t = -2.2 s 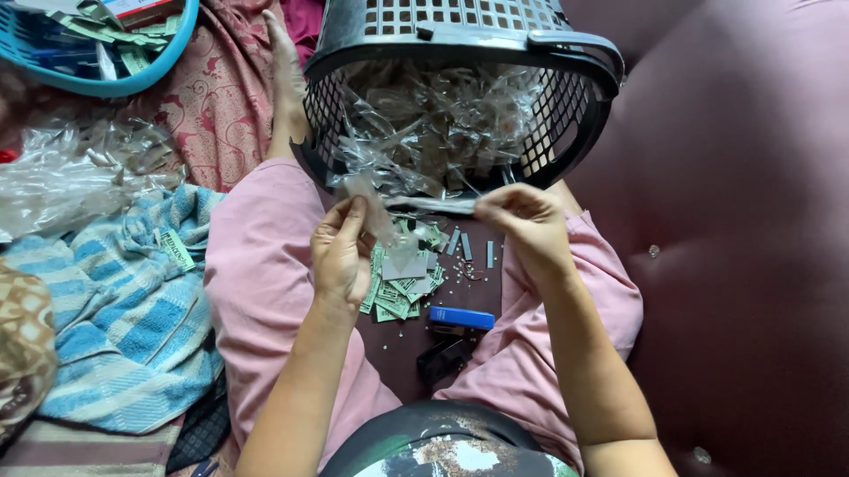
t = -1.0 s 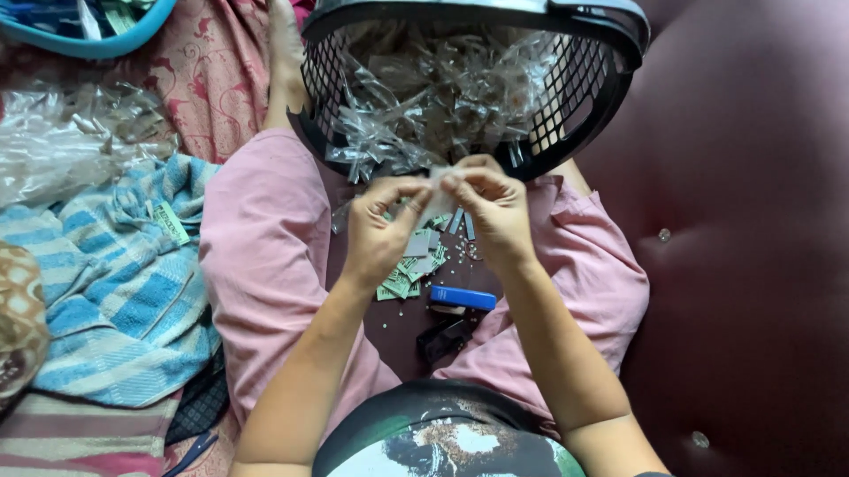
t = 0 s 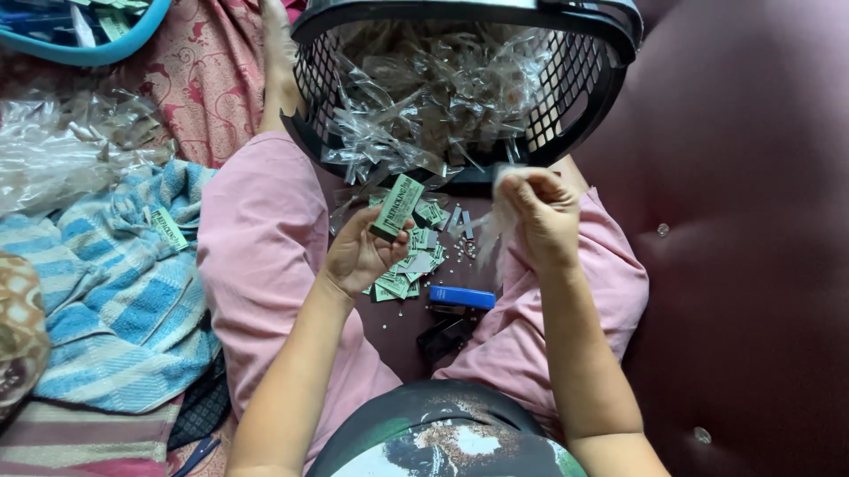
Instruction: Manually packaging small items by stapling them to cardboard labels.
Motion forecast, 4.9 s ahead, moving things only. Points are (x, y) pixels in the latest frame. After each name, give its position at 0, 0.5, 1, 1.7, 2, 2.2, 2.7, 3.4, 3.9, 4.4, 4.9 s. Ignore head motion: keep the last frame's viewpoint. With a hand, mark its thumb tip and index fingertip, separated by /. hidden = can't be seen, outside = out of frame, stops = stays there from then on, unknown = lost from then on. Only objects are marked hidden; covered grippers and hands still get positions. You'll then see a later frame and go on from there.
blue stapler: (462, 298) (462, 298) (462, 298) (462, 298) (449, 295) (448, 273) (458, 146) (458, 180) (466, 286) stops
bunch of clear plastic packets: (496, 219) (465, 253) (435, 247) (429, 243) (419, 239) (416, 239) (421, 232) (436, 247) (397, 300) stops
green printed cardboard label: (397, 207) (409, 191) (418, 192) (430, 194) (408, 191) (406, 191) (425, 201) (436, 234) (394, 248) stops
bunch of clear plastic packets: hidden hidden hidden hidden hidden hidden hidden hidden hidden (388, 116) (383, 139)
left hand: (384, 208)/(400, 208) (407, 195)/(413, 192) (416, 192)/(421, 192) (442, 206)/(437, 201) (422, 201)/(420, 209) (416, 201)/(412, 212) (426, 205)/(420, 222) (429, 232)/(422, 243) (385, 180)/(381, 161) (375, 134)/(376, 123) (391, 140)/(390, 119)
right hand: (507, 175)/(513, 174) (458, 207)/(462, 205) (432, 203)/(469, 158) (441, 200)/(450, 197) (438, 298)/(448, 265) (451, 291)/(458, 274) (448, 130)/(442, 141) (443, 177)/(445, 196) (442, 208)/(448, 205) (389, 133)/(389, 127) (420, 74)/(422, 75)

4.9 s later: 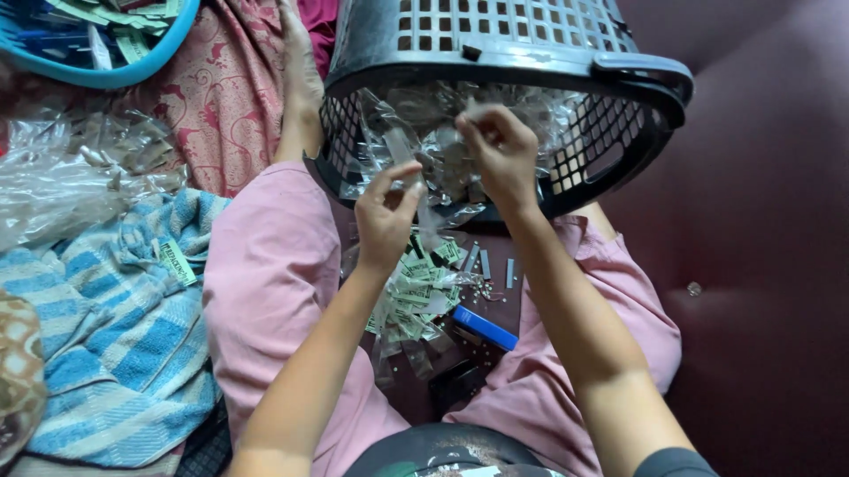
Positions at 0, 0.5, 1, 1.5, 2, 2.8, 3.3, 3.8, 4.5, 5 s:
bunch of clear plastic packets: (413, 186) (468, 258) (471, 273) (476, 287) (467, 260) (468, 257) (486, 303) (446, 269) (473, 285) (432, 268)
left hand: (421, 187)/(422, 166) (471, 259)/(431, 199) (466, 276)/(447, 222) (485, 288)/(465, 231) (475, 271)/(480, 264) (480, 257)/(480, 256) (502, 309)/(503, 313) (452, 256)/(459, 254) (474, 268)/(483, 264) (435, 255)/(442, 255)
right hand: (457, 123)/(459, 124) (482, 250)/(479, 252) (472, 256)/(473, 253) (474, 252)/(514, 194) (469, 228)/(497, 187) (471, 278)/(472, 272) (513, 215)/(481, 219) (486, 236)/(490, 228) (469, 243)/(471, 242) (508, 251)/(507, 247)

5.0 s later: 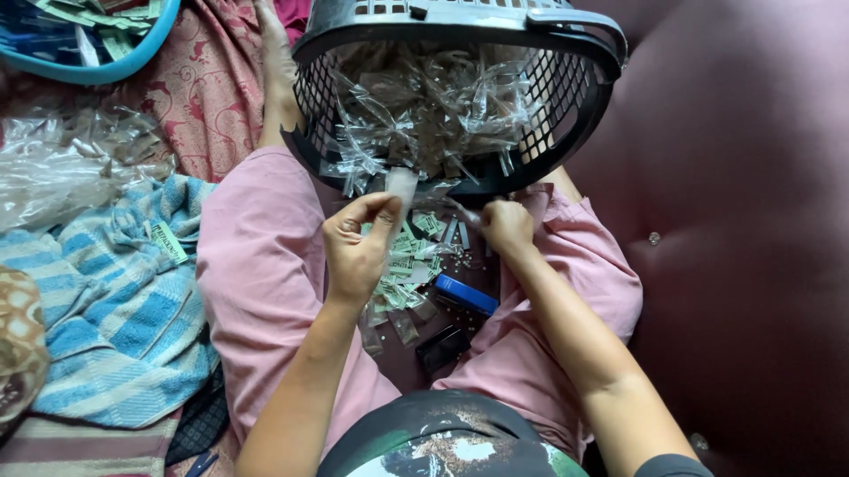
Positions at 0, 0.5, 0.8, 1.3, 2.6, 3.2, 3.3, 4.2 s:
bunch of clear plastic packets: (397, 212) (460, 236) (450, 251) (460, 257) (434, 238) (505, 221) (507, 231) (431, 261)
green printed cardboard label: (350, 238) (350, 238) (350, 238) (350, 238) (350, 238) hidden hidden (416, 204)
left hand: (398, 199)/(405, 199) (460, 239)/(463, 238) (460, 244)/(464, 243) (471, 256)/(469, 258) (428, 209)/(439, 210) (361, 221)/(370, 215) (349, 228)/(360, 221) (404, 212)/(405, 205)
right hand: (482, 221)/(482, 217) (457, 189)/(458, 182) (471, 174)/(469, 161) (445, 214)/(453, 202) (433, 196)/(434, 194) (519, 182)/(518, 181) (519, 185)/(517, 183) (442, 209)/(477, 171)

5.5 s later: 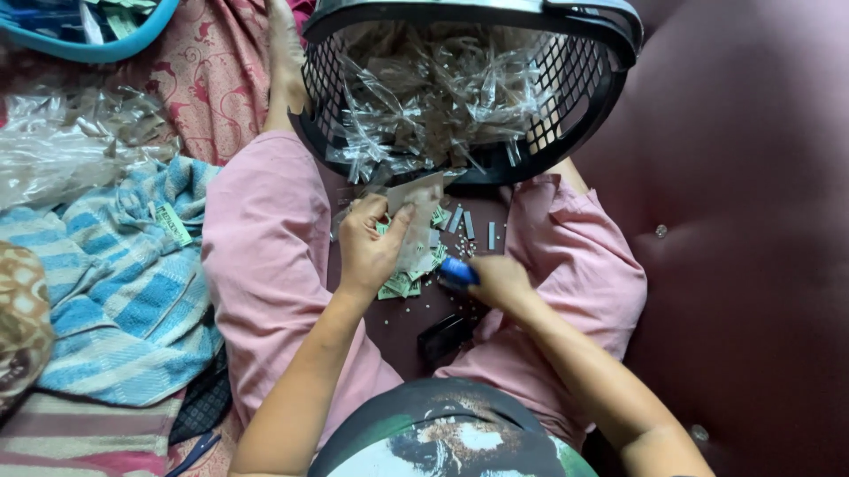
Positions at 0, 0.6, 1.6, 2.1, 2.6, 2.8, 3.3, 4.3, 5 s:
blue stapler: (458, 272) (466, 142) (451, 259) (473, 275) stops
bunch of clear plastic packets: (418, 238) (432, 238) (445, 305) (424, 282) stops
green printed cardboard label: (414, 192) (431, 198) (457, 280) (431, 203) (431, 203) hidden hidden hidden hidden
bunch of clear plastic packets: hidden hidden hidden hidden (478, 97) (466, 145) (423, 179) (453, 196) (462, 187)
left hand: (407, 207)/(398, 216) (428, 210)/(417, 228) (442, 288)/(418, 299) (429, 182)/(418, 163) (445, 157)/(437, 125) (483, 160)/(465, 89) (430, 157)/(450, 146) (460, 223)/(481, 229) (476, 191)/(472, 195)
right hand: (467, 288)/(472, 268) (443, 138)/(436, 142) (445, 269)/(467, 265) (495, 129)/(494, 97) (496, 91)/(491, 90) (480, 145)/(469, 136) (456, 190)/(460, 172) (465, 164)/(463, 166) (469, 167)/(500, 133)

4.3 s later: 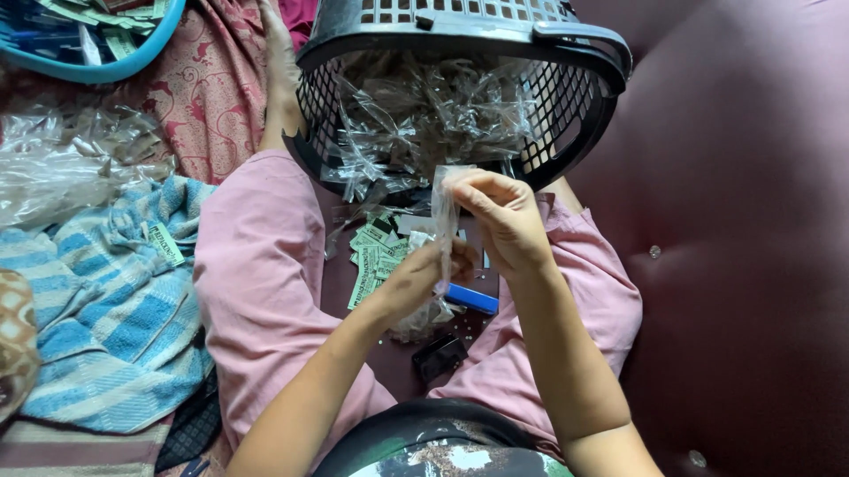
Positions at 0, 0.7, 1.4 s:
left hand: (453, 248)/(474, 254) (468, 219)/(465, 222) (456, 215)/(458, 214)
right hand: (458, 191)/(456, 193) (461, 194)/(492, 161) (456, 201)/(518, 128)

